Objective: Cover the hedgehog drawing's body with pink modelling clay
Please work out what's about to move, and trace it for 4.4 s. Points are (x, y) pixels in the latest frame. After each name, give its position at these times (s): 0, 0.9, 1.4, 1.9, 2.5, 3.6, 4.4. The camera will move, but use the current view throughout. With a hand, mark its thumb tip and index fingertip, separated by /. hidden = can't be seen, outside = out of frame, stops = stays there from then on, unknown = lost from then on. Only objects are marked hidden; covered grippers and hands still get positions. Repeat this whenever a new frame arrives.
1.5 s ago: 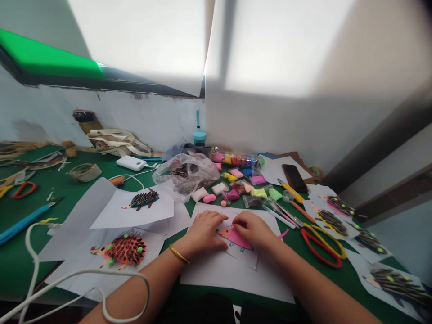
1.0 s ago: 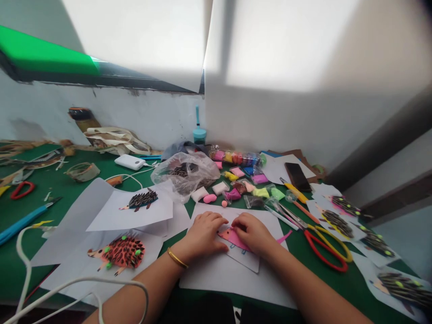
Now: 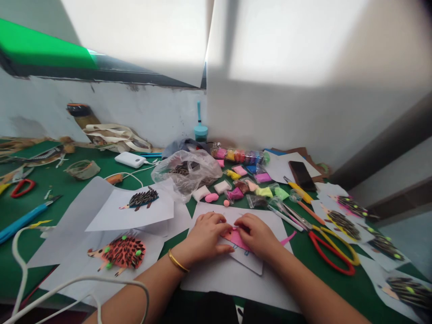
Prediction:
left hand: (233, 254)/(234, 231) (230, 254)/(232, 220) (230, 254)/(233, 218) (230, 254)/(233, 216) (227, 244)/(231, 214) unknown
right hand: (241, 228)/(234, 227) (246, 236)/(232, 230) (244, 234)/(231, 229) (253, 227)/(240, 213) (276, 237)/(269, 235) (248, 231)/(236, 230) (248, 232)/(236, 231)

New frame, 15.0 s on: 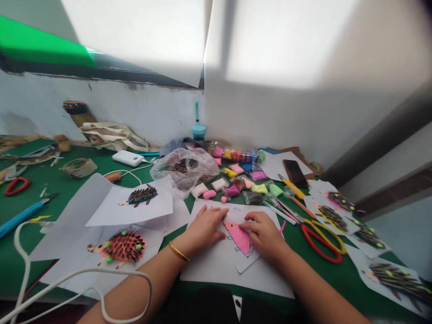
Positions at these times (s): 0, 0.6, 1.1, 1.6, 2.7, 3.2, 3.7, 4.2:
left hand: (224, 235)/(230, 213) (225, 235)/(230, 213) (224, 235)/(230, 212) (225, 235)/(230, 212) (225, 238)/(230, 210) (228, 222)/(225, 212) (224, 225)/(224, 218) (223, 223)/(224, 222)
right hand: (253, 230)/(239, 226) (256, 231)/(242, 229) (256, 231)/(242, 228) (253, 232)/(240, 227) (251, 222)/(243, 213) (246, 221)/(236, 221) (238, 220)/(231, 220) (240, 220)/(233, 214)

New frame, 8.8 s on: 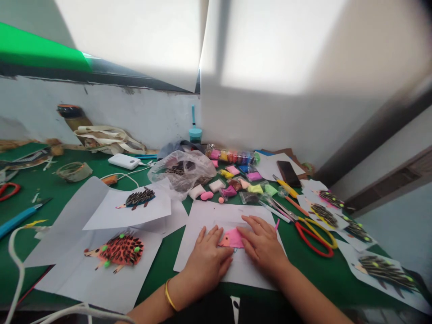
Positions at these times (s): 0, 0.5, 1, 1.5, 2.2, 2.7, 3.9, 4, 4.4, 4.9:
left hand: (230, 258)/(231, 253) (230, 257)/(233, 251) (230, 257)/(233, 251) (230, 257)/(234, 250) (230, 258)/(232, 252) (231, 262)/(234, 257) (230, 260)/(235, 257) (230, 262)/(233, 256) (228, 255)/(226, 245) (229, 225)/(230, 227)
right hand: (244, 238)/(236, 230) (243, 247)/(234, 240) (239, 249)/(232, 238) (236, 248)/(230, 234) (239, 255)/(231, 244) (239, 256)/(230, 245) (243, 247)/(237, 232) (246, 242)/(240, 228) (253, 226)/(249, 227) (252, 221)/(246, 223)

